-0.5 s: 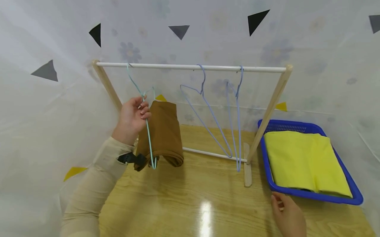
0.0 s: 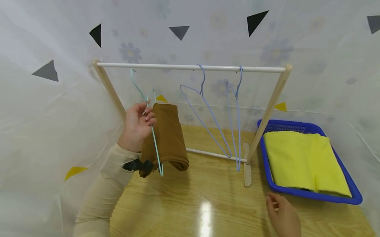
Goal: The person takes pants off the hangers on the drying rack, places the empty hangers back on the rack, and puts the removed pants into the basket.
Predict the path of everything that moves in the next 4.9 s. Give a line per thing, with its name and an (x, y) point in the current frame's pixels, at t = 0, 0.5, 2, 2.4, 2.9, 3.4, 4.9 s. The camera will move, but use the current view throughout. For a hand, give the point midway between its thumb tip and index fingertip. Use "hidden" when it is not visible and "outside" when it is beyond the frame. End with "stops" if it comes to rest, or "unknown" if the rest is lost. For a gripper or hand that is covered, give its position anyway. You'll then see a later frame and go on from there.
mint green hanger: (151, 122) (158, 130) (181, 148) (184, 153) (182, 155) (179, 156) (175, 160)
brown folded pants: (167, 138) (173, 145) (197, 157) (199, 163) (197, 164) (197, 163) (197, 156)
left hand: (149, 103) (155, 109) (182, 127) (184, 131) (181, 131) (177, 132) (168, 135)
right hand: (269, 196) (266, 197) (230, 183) (221, 174) (212, 174) (210, 170) (205, 148)

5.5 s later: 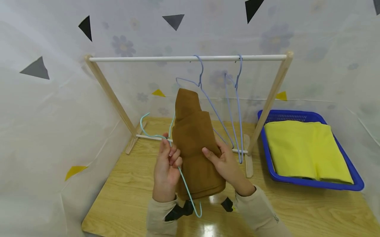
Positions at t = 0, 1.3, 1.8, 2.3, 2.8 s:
brown folded pants: (197, 146) (207, 140) (210, 137) (216, 132) (224, 128)
left hand: (166, 138) (165, 141) (164, 142) (164, 142) (159, 142)
right hand: (204, 144) (221, 142) (225, 141) (235, 136) (247, 133)

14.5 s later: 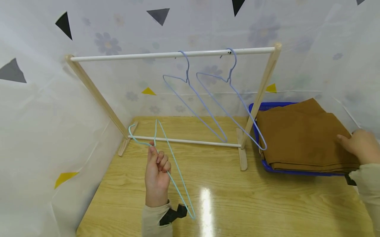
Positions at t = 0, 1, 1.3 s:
right hand: (344, 136) (285, 118) unknown

